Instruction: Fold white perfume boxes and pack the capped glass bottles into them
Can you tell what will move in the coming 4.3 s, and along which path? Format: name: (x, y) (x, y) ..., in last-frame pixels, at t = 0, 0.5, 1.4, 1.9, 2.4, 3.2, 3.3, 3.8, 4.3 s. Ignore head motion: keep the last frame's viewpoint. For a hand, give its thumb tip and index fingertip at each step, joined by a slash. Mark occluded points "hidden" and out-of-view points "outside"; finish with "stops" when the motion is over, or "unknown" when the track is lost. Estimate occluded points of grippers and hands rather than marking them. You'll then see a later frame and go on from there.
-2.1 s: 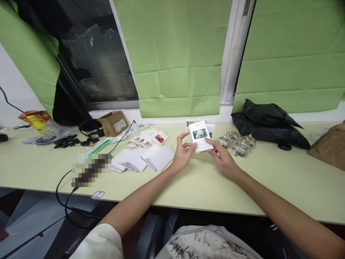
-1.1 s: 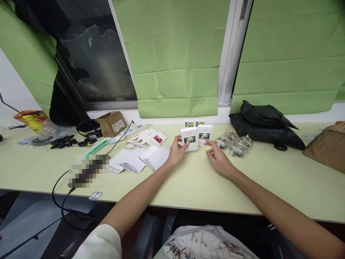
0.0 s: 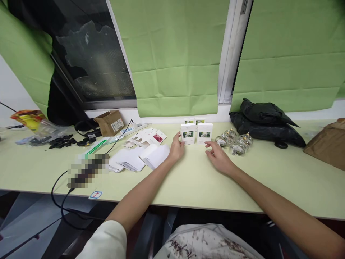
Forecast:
white cardboard box liner: (156, 157) (154, 156) (188, 172) (188, 170) (191, 171) (205, 159) (203, 157) (201, 152) (209, 154)
left hand: (184, 142)/(181, 132) (177, 145)/(176, 135) (192, 149)/(195, 148) (189, 145)/(191, 145) (190, 143)/(192, 143) (202, 155)/(202, 147) (200, 150)/(201, 146) (193, 143)/(195, 143) (196, 159)/(205, 143)
right hand: (208, 151)/(205, 143) (207, 152)/(204, 144) (200, 161)/(202, 163) (198, 168)/(197, 161) (198, 168)/(200, 162) (214, 141)/(209, 141) (213, 142)/(209, 141) (206, 151)/(204, 144) (212, 140)/(209, 144)

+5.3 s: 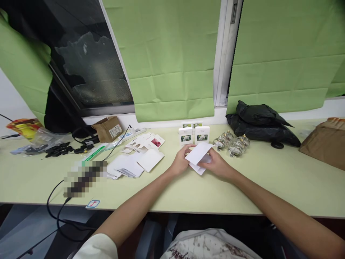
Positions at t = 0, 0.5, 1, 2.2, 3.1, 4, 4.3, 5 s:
white cardboard box liner: (199, 157) (202, 154) (199, 150) (200, 142) (198, 142) (198, 144) (201, 146) (200, 150)
left hand: (196, 159)/(196, 146) (196, 159)/(197, 145) (195, 155)/(193, 141) (199, 153)/(196, 148) (198, 152)/(194, 148) (199, 153)/(197, 150) (200, 153)/(198, 150) (197, 156)/(197, 152)
right hand: (198, 163)/(198, 149) (200, 158)/(203, 144) (199, 160)/(199, 155) (206, 149)/(205, 150) (210, 144)/(207, 148) (207, 146)/(209, 153) (205, 149)/(209, 153) (204, 153)/(204, 149)

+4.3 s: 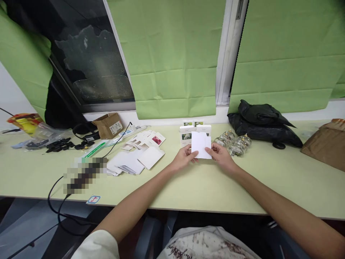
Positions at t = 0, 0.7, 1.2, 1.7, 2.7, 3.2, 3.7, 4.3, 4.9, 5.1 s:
white perfume box with green flower picture: (186, 135) (186, 135) (186, 135) (186, 135) (186, 139) (190, 145) (195, 146) stops
white cardboard box liner: (201, 145) (200, 149) (202, 149) (200, 155) (204, 144) (205, 148) (202, 149) (202, 150) (204, 149) (206, 146)
left hand: (200, 152)/(198, 149) (197, 154)/(197, 151) (183, 142)/(174, 135) (185, 143)/(176, 132) (177, 145)/(180, 137) (184, 148)/(189, 140) (188, 150)/(193, 142) (188, 150)/(193, 142) (189, 150)/(194, 143) (191, 151)/(196, 144)
right hand: (206, 148)/(210, 152) (205, 152)/(204, 148) (205, 150)/(206, 150) (204, 154)/(202, 154) (208, 148)/(207, 147) (212, 149)/(210, 144) (209, 151)/(206, 147) (207, 152)/(204, 146) (208, 150)/(206, 145) (208, 149)/(210, 141)

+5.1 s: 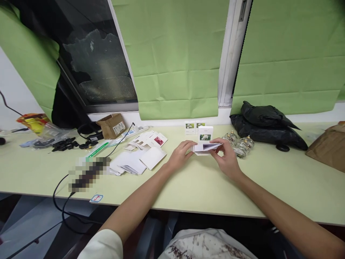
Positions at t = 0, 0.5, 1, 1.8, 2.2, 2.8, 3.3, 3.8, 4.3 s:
white cardboard box liner: (208, 147) (205, 148) (203, 149) (200, 149) (199, 148) (198, 145) (199, 146) stops
right hand: (211, 150)/(212, 142) (211, 151)/(211, 145) (211, 151)/(209, 147) (208, 153)/(203, 149) (204, 156)/(201, 149) (209, 154)/(203, 148) (206, 156)/(201, 147) (209, 154)/(201, 150) (210, 154)/(203, 149)

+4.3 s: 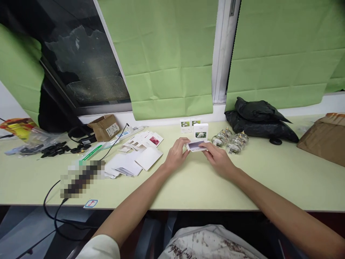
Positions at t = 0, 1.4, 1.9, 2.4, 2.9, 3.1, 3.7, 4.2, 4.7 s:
white perfume box with green flower picture: (196, 146) (186, 137) (194, 145) (185, 140) (178, 138) (177, 137) (181, 135) stops
white cardboard box liner: (196, 146) hidden (193, 144) (186, 139) hidden hidden hidden hidden hidden
left hand: (188, 149)/(191, 142) (184, 142)/(179, 137) (186, 147)/(189, 140) (185, 144)/(183, 136) (177, 140)/(173, 137) (177, 140)/(172, 136) (176, 142)/(172, 132) (177, 143)/(172, 133) (169, 150)/(167, 139)
right hand: (206, 151)/(199, 147) (207, 149)/(208, 137) (207, 149)/(207, 139) (207, 149)/(204, 140) (206, 149)/(205, 140) (207, 149)/(205, 140) (206, 149)/(203, 141) stops

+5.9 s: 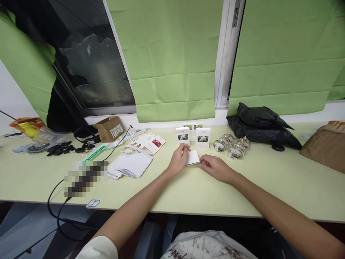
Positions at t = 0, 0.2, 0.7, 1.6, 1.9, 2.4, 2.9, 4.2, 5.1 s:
off-white cardboard box liner: (192, 158) (194, 157) (200, 161) (194, 155) (194, 154) (195, 152) (198, 149) (198, 148) (200, 155)
left hand: (186, 148)/(190, 149) (187, 148)/(190, 148) (197, 154)/(196, 148) (199, 155)/(191, 141) (197, 153)/(190, 139) (184, 141)/(186, 138) (192, 146)/(187, 140) (200, 155)/(197, 150) (203, 163)/(203, 154)
right hand: (201, 165)/(202, 166) (205, 157)/(205, 161) (210, 150)/(208, 155) (199, 162)/(202, 149) (201, 161)/(201, 149) (203, 156)/(201, 154) (204, 156)/(204, 151) (204, 153)/(206, 153) (203, 155)/(202, 150)

